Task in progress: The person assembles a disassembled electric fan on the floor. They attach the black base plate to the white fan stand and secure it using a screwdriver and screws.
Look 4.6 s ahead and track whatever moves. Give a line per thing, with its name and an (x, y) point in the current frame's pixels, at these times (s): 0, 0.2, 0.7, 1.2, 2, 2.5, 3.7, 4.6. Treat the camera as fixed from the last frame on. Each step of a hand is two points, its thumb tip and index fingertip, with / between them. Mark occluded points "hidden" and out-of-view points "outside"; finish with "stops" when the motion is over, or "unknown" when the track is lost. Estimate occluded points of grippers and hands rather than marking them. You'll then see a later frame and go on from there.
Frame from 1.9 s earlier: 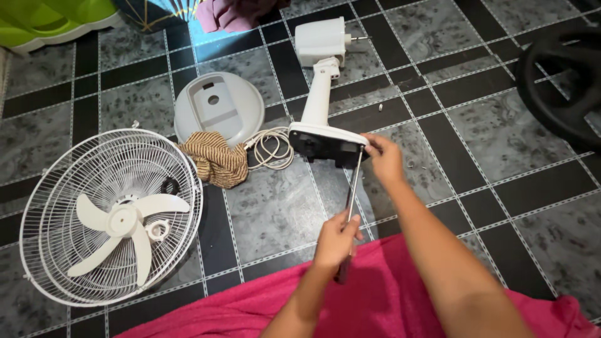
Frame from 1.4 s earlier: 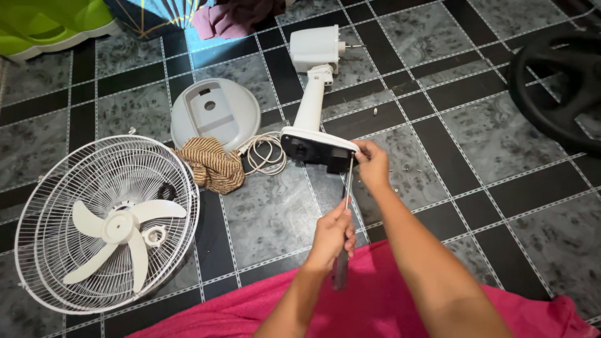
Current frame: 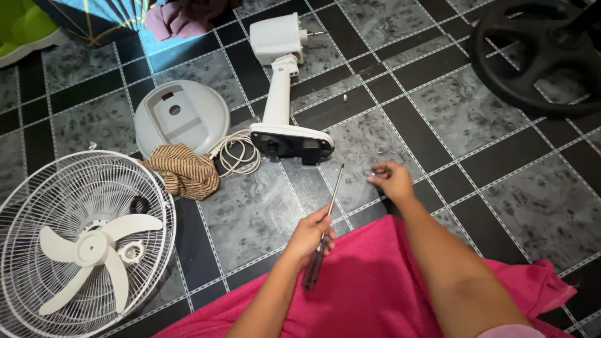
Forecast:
long screwdriver with dark handle: (326, 225) (328, 225) (321, 209) (317, 210) (280, 223) (259, 237) (242, 236) (237, 209)
small metal screw: (374, 174) (374, 171) (354, 132) (344, 137) (308, 150) (290, 153) (264, 170) (267, 157)
left hand: (330, 218)/(332, 204) (330, 219)/(333, 205) (324, 207)/(329, 189) (320, 207)/(323, 188) (280, 229)/(281, 205) (261, 238)/(264, 214) (243, 235)/(247, 222) (237, 207)/(242, 197)
right hand: (369, 179)/(374, 168) (371, 172)/(374, 168) (361, 131)/(356, 127) (347, 138)/(343, 133) (311, 153)/(310, 148) (293, 154)/(290, 152) (266, 172)/(265, 171) (268, 166)/(268, 156)

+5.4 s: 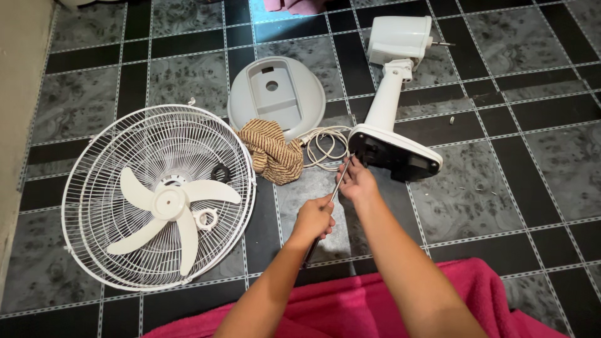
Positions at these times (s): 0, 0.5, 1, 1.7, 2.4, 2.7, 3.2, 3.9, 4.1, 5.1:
long screwdriver with dark handle: (330, 203) (330, 202) (332, 203) (323, 218) (326, 220) (327, 219) (325, 218) (316, 192) (311, 187) (340, 206)
white fan stand with motor and black base plate: (386, 100) (386, 100) (386, 100) (386, 100) (386, 100) (386, 100) (386, 100) (390, 82) (394, 79) (395, 82)
left hand: (332, 204)/(334, 195) (333, 203)/(335, 194) (334, 204)/(338, 211) (320, 225)/(324, 235) (322, 231)/(328, 240) (329, 233)/(326, 235) (322, 230)/(325, 229) (308, 207)/(317, 209) (305, 197)/(313, 193) (331, 215)/(337, 216)
right hand: (350, 165)/(352, 154) (350, 164)/(351, 153) (337, 179)/(340, 180) (341, 179)/(339, 177) (339, 183)/(337, 184) (336, 182)/(336, 186) (357, 158)/(363, 148) (368, 123)/(384, 107) (372, 119)/(387, 108) (402, 126)/(404, 106)

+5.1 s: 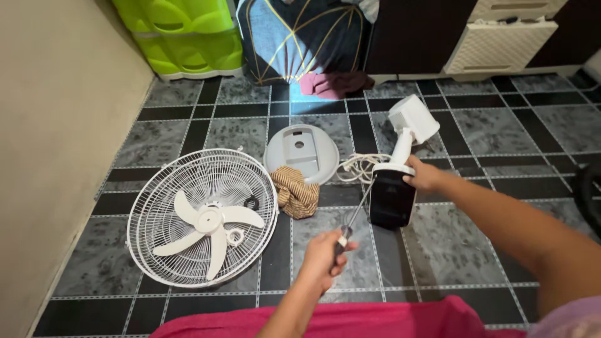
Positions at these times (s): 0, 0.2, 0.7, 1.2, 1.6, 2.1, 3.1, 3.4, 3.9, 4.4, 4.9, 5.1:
long screwdriver with dark handle: (349, 224) (348, 219) (353, 231) (354, 230) (355, 228) (355, 231) (357, 231) (353, 230) (356, 231) (356, 232) (361, 231) (362, 232)
left hand: (342, 230)/(346, 234) (344, 235)/(337, 224) (345, 242)/(356, 243) (342, 239)/(350, 237) (344, 239)/(352, 231) (352, 246)/(347, 234) (358, 257)/(347, 230) (339, 241)/(347, 234) (342, 242)/(350, 233) (341, 242)/(348, 235) (357, 253)/(352, 228) (363, 252)/(355, 227)

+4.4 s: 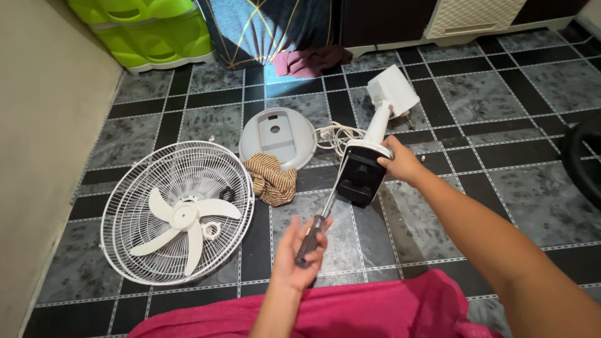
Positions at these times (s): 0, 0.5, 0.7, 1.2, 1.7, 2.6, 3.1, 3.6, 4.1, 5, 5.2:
long screwdriver with dark handle: (324, 214) (327, 214) (329, 214) (329, 212) (324, 211) (321, 208) (324, 207) (322, 204) (328, 205) (323, 198) (327, 199)
left hand: (308, 226)/(318, 217) (323, 236)/(320, 211) (329, 234)/(323, 209) (325, 225)/(329, 209) (322, 222)/(323, 206) (317, 218)/(313, 201) (324, 221)/(315, 198) (298, 211)/(317, 199) (322, 223)/(319, 204) (318, 206)/(325, 195) (328, 214)/(332, 201)

